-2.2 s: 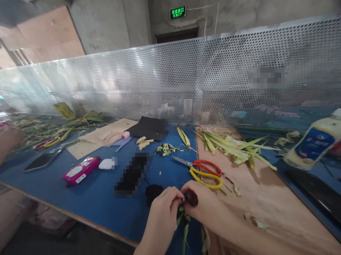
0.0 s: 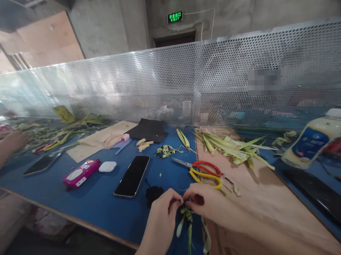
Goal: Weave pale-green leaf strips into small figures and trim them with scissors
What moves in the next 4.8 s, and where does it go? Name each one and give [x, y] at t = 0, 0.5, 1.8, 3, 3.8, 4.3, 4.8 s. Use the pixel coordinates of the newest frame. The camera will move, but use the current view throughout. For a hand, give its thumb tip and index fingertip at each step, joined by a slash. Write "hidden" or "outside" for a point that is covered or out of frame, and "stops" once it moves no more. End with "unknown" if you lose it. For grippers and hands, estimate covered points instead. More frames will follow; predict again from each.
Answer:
woven green leaf figure: [186, 213] [186, 213] [187, 212] [187, 209] [179, 212] [181, 213] [180, 215]
left hand: [175, 200]/[183, 205] [176, 200]/[183, 205] [173, 208]/[179, 214] [174, 205]/[175, 212] [170, 198]/[172, 209] [176, 200]/[178, 207] [176, 202]/[180, 205]
right hand: [188, 201]/[186, 203] [191, 203]/[188, 206] [204, 202]/[204, 206] [195, 197]/[194, 203] [201, 197]/[198, 205] [192, 197]/[190, 201] [191, 202]/[188, 204]

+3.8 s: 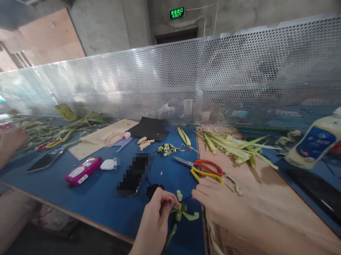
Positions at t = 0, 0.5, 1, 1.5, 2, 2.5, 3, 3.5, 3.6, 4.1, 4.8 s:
woven green leaf figure: [180, 210] [182, 211] [181, 214] [182, 214] [182, 213] [182, 212] [183, 212] [185, 215] [187, 216] stops
left hand: [172, 197]/[173, 207] [177, 199]/[180, 206] [177, 200]/[181, 204] [181, 200]/[183, 205] [179, 199]/[180, 203] [178, 197]/[179, 201] [178, 198]/[179, 203] [179, 204]/[182, 207] [180, 205]/[183, 209] [180, 206]/[183, 209] [181, 203]/[185, 207]
right hand: [202, 196]/[199, 204] [194, 196]/[192, 200] [192, 201]/[189, 203] [185, 192]/[181, 191] [184, 199]/[184, 203] [187, 201]/[183, 205] [185, 199]/[184, 204] [184, 204]/[183, 205] [186, 204]/[185, 206] [191, 208]/[188, 207] [192, 206]/[188, 206]

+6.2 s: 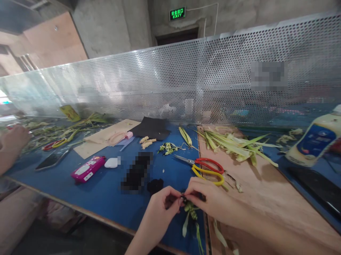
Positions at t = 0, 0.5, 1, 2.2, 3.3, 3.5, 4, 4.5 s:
left hand: [182, 199]/[183, 202] [183, 206]/[187, 209] [183, 208]/[189, 211] [177, 206]/[183, 208] [176, 200]/[180, 203] [176, 200]/[180, 202] [176, 204]/[181, 205] [174, 204]/[184, 199]
right hand: [188, 196]/[189, 201] [198, 196]/[198, 201] [201, 194]/[200, 198] [199, 195]/[197, 200] [198, 195]/[187, 186] [194, 194]/[182, 188] [191, 195]/[187, 193] [182, 207]/[185, 201]

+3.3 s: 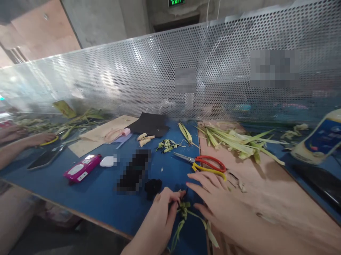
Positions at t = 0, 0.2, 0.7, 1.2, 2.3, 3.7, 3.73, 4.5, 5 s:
woven green leaf figure: [184, 208] [185, 207] [185, 207] [183, 213] [180, 210] [188, 202] [188, 204] [184, 211] [184, 213]
left hand: [175, 201]/[179, 205] [176, 202]/[180, 204] [175, 206]/[181, 207] [172, 206]/[184, 200] [175, 197]/[178, 192] [169, 207]/[170, 222] [169, 211]/[172, 227] [181, 216]/[179, 219] [182, 214]/[179, 210]
right hand: [198, 196]/[187, 186] [194, 195]/[182, 188] [191, 196]/[187, 193] [182, 210]/[184, 203] [186, 208]/[186, 216] [215, 203]/[207, 210] [215, 205]/[206, 213] [192, 209]/[192, 218] [190, 208]/[189, 216]

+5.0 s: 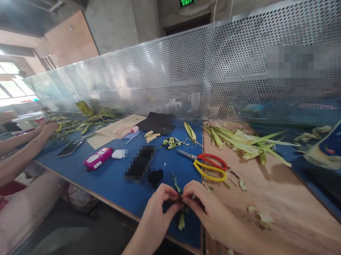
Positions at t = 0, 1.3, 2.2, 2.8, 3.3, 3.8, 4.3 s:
woven green leaf figure: [182, 201] [181, 206] [183, 209] [185, 205] [182, 202] [183, 198] [184, 196]
left hand: [180, 202]/[177, 198] [178, 205]/[181, 199] [179, 207]/[184, 207] [180, 210]/[184, 210] [179, 207]/[183, 209] [178, 210]/[185, 209] [177, 206]/[183, 207]
right hand: [187, 197]/[186, 204] [187, 208]/[179, 204] [185, 207]/[187, 212] [185, 202]/[188, 206] [184, 203]/[189, 208] [186, 204]/[190, 210] [188, 201]/[192, 209]

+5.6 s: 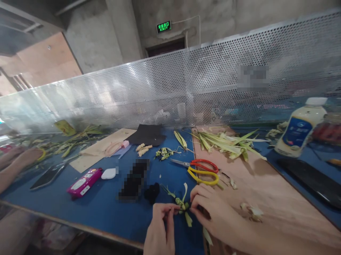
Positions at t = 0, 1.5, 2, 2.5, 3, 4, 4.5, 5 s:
woven green leaf figure: [183, 205] [178, 210] [175, 208] [176, 209] [180, 210] [179, 203] stops
left hand: [171, 211]/[174, 209] [168, 203]/[168, 213] [168, 203]/[167, 211] [170, 203]/[168, 212] [172, 208]/[172, 217] [177, 207]/[179, 209] [179, 205]/[184, 205] [180, 200]/[184, 202]
right hand: [195, 206]/[196, 215] [196, 210]/[195, 217] [196, 216]/[187, 207] [187, 210]/[186, 215] [193, 213]/[189, 221] [188, 210]/[183, 214] [189, 205]/[183, 210] [190, 202]/[184, 207]

